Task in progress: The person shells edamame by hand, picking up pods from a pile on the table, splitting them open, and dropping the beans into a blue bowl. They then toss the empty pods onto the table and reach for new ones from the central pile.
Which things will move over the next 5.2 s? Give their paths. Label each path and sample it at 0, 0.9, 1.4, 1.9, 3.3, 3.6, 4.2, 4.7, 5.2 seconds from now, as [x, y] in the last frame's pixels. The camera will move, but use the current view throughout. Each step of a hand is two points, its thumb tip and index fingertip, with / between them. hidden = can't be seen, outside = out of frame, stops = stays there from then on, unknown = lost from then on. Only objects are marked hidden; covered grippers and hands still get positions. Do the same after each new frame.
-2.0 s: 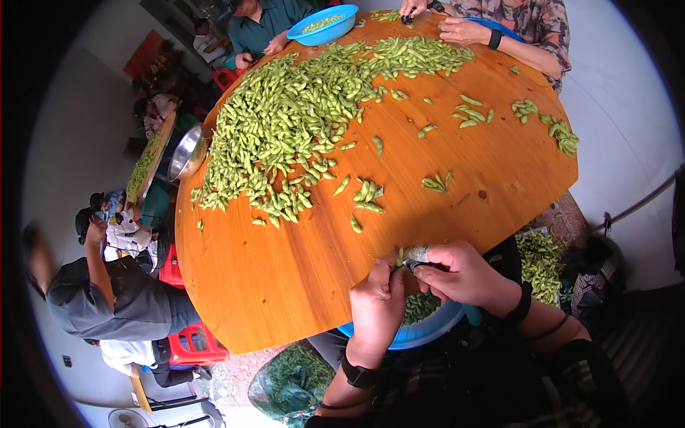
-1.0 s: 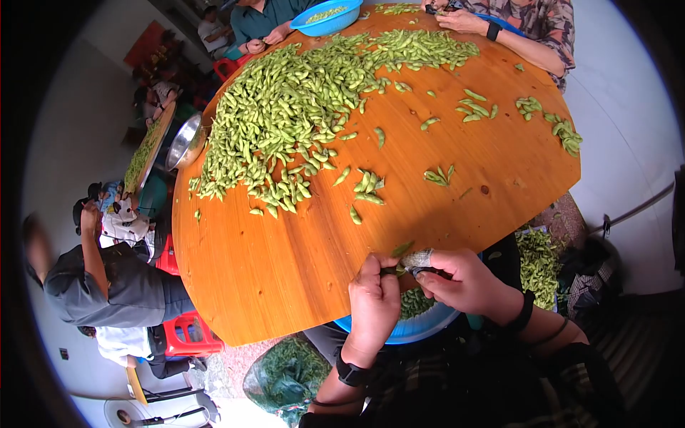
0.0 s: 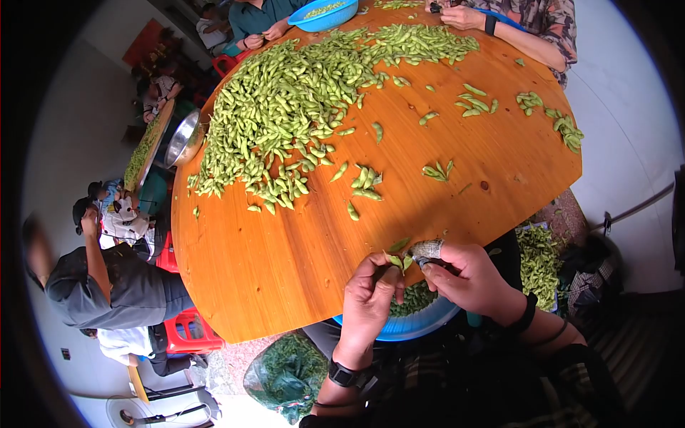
small shelling knife with teal handle: [433, 263] [434, 263] [433, 270] [431, 274] [415, 252] [424, 255] [420, 258] [405, 255] [392, 258]
green edamame pod: [399, 261] [414, 267] [416, 276] [413, 280] hidden hidden hidden hidden hidden
green edamame pod: [352, 211] [352, 211] [352, 211] [352, 211] [395, 246] [384, 248] [393, 253] [376, 256] [368, 259]
left hand: [394, 269]/[401, 260] [411, 276]/[406, 273] [410, 287]/[409, 281] [404, 289]/[409, 285] [393, 246]/[392, 236] [391, 257]/[387, 248] [394, 267]/[390, 255] [380, 260]/[379, 250] [364, 260]/[370, 253]
right hand: [428, 271]/[418, 268] [421, 270]/[432, 272] [421, 281]/[431, 280] [419, 288]/[426, 284] [404, 258]/[406, 257] [414, 263]/[417, 271] [408, 265]/[409, 271] [393, 260]/[385, 258] [386, 267]/[380, 271]

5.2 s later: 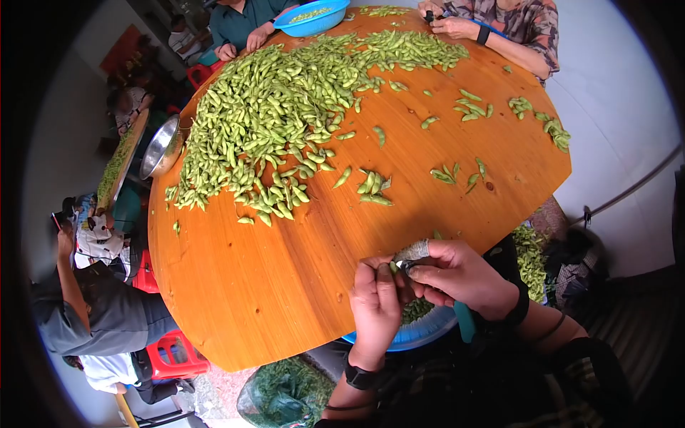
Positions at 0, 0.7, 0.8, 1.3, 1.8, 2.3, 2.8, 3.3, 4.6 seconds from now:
small shelling knife with teal handle: [420, 263] [432, 265] [442, 256] [480, 212] [460, 224] [447, 240] [449, 239] [442, 242] [489, 197]
green edamame pod: [394, 266] [412, 268] [413, 261] hidden hidden hidden hidden hidden hidden
green edamame pod: [376, 199] [376, 199] [376, 199] [383, 194] [414, 223] [417, 239] [420, 245] [414, 243] [473, 203]
left hand: [386, 268]/[390, 260] [394, 269]/[397, 260] [383, 268]/[388, 262] [376, 208]/[379, 195] [417, 236]/[412, 221] [417, 253]/[408, 227] [404, 247]/[411, 227] [409, 242]/[414, 224] [378, 200]/[375, 189]
right hand: [414, 273]/[407, 278] [422, 273]/[411, 267] [431, 266]/[420, 262] [479, 213]/[477, 210] [450, 228]/[449, 238] [437, 248]/[437, 258] [446, 244]/[441, 256] [433, 250]/[426, 256] [484, 202]/[480, 204]

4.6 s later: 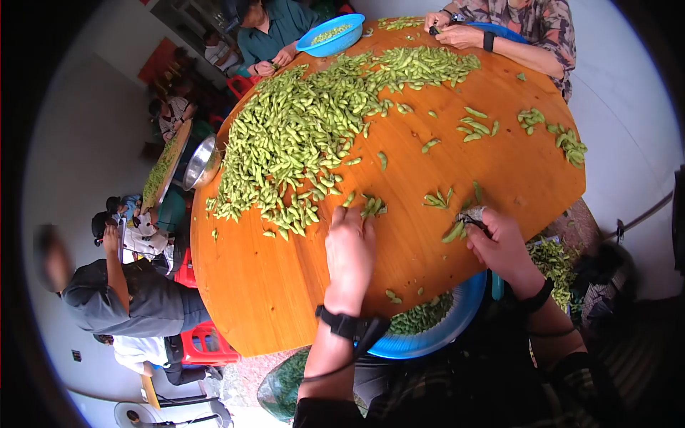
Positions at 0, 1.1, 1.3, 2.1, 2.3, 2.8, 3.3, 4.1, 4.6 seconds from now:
small shelling knife with teal handle: [475, 224] [426, 264] [424, 262] [418, 263] [419, 269] [484, 220] [458, 233] [425, 258] [420, 255]
green edamame pod: hidden [401, 260] [399, 261] [394, 261] [391, 266] [425, 258] [425, 258] hidden hidden
green edamame pod: hidden hidden hidden hidden hidden hidden [374, 230] [401, 257] [396, 252]
left hand: [369, 224]/[367, 215] [392, 267]/[399, 249] [391, 267]/[398, 248] [382, 259]/[387, 249] [390, 265]/[396, 249] [368, 240]/[367, 232] [384, 231]/[381, 232] [401, 266]/[404, 247] [392, 254]/[399, 236]
right hand: [469, 229]/[466, 230] [416, 271]/[407, 272] [416, 270]/[408, 275] [410, 272]/[405, 277] [410, 274]/[398, 264] [480, 224]/[480, 224] [451, 240]/[442, 240] [416, 265]/[411, 270] [412, 261]/[403, 260]

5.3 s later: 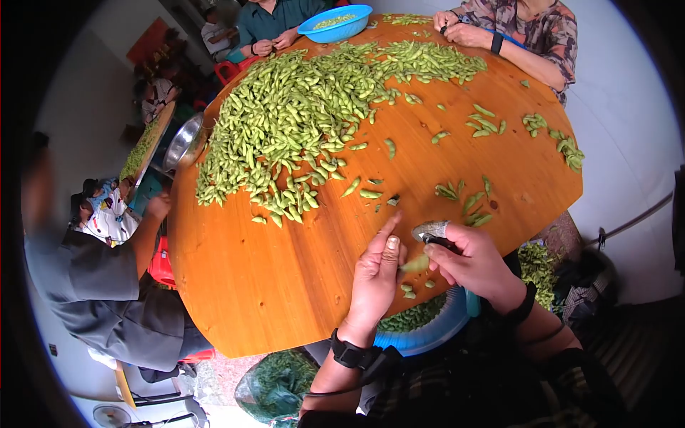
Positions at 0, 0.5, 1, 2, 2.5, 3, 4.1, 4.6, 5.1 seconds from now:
small shelling knife with teal handle: [440, 242] [427, 239] [434, 238] [430, 248] [433, 247] [455, 225] [518, 206] [565, 241] [578, 261]
green edamame pod: [415, 263] [409, 288] [410, 276] [412, 253] [417, 243] [429, 232] [449, 212] [449, 212] hidden
left hand: [398, 241]/[401, 218] [403, 244]/[395, 214] [415, 252]/[398, 212] [404, 245]/[404, 240] [412, 251]/[413, 239] [391, 238]/[402, 247] [432, 319]/[434, 312] [432, 235]/[392, 199] [523, 209]/[513, 172]
right hand: [429, 249]/[423, 243] [415, 251]/[420, 252] [422, 250]/[430, 251] [412, 261]/[427, 249] [423, 252]/[434, 245] [440, 230]/[452, 229] [510, 207]/[506, 211] [557, 241]/[552, 239] [577, 264]/[572, 259]

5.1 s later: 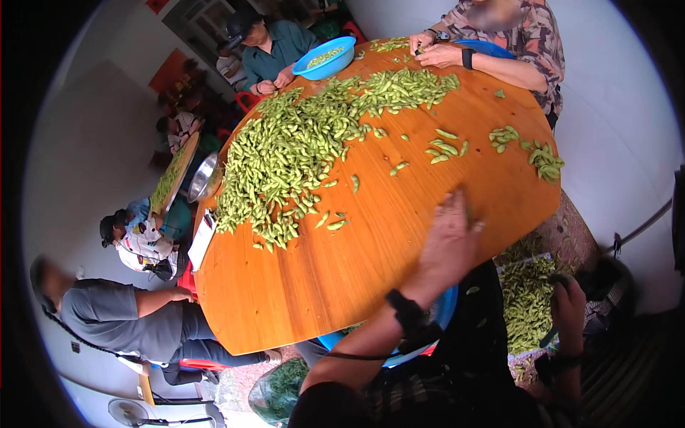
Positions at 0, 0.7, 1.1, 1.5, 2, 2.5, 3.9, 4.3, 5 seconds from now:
small shelling knife with teal handle: [559, 281] [548, 280] [534, 280] [520, 280] hidden hidden [427, 276] [388, 289] [388, 286]
bunch of unshelled edamame pods: hidden hidden hidden [278, 155] [288, 143] [321, 208] [322, 236] stops
green edamame pod: hidden hidden hidden hidden hidden hidden [385, 254] [368, 277] [368, 282]
left hand: [479, 232]/[464, 196] [360, 180]/[350, 182] [354, 200]/[351, 191] [335, 189]/[331, 186] [306, 129]/[296, 121] [332, 194]/[326, 182] [383, 263]/[386, 251] [369, 287]/[368, 274] [362, 288]/[367, 280]

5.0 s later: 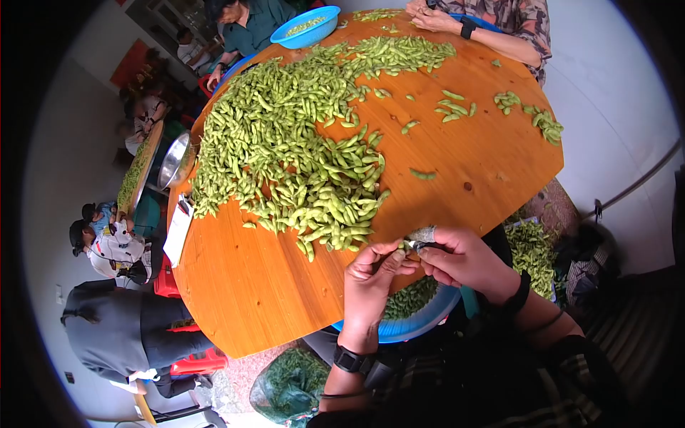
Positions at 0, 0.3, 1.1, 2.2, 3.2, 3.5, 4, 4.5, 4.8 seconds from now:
small shelling knife with teal handle: [430, 246] [429, 242] [426, 239] [431, 229] [487, 172] [481, 192] [422, 232] [426, 251] [428, 259]
green edamame pod: [405, 245] [402, 242] [403, 248] [405, 244] [465, 179] [459, 181] stops
green edamame pod: hidden hidden hidden hidden hidden hidden [388, 230] [400, 250] [391, 261]
left hand: [399, 254]/[402, 243] [397, 252]/[397, 235] [393, 250]/[394, 230] [384, 252]/[392, 245] [394, 300]/[401, 291] [341, 216]/[329, 217] [387, 245]/[383, 226] [400, 266]/[390, 234] [398, 266]/[393, 251]
right hand: [423, 254]/[417, 258] [423, 252]/[415, 254] [418, 250]/[419, 254] [414, 238]/[422, 242] [480, 180]/[479, 185] [479, 199]/[471, 185] [415, 237]/[412, 244] [418, 260]/[419, 269] [421, 265]/[417, 256]

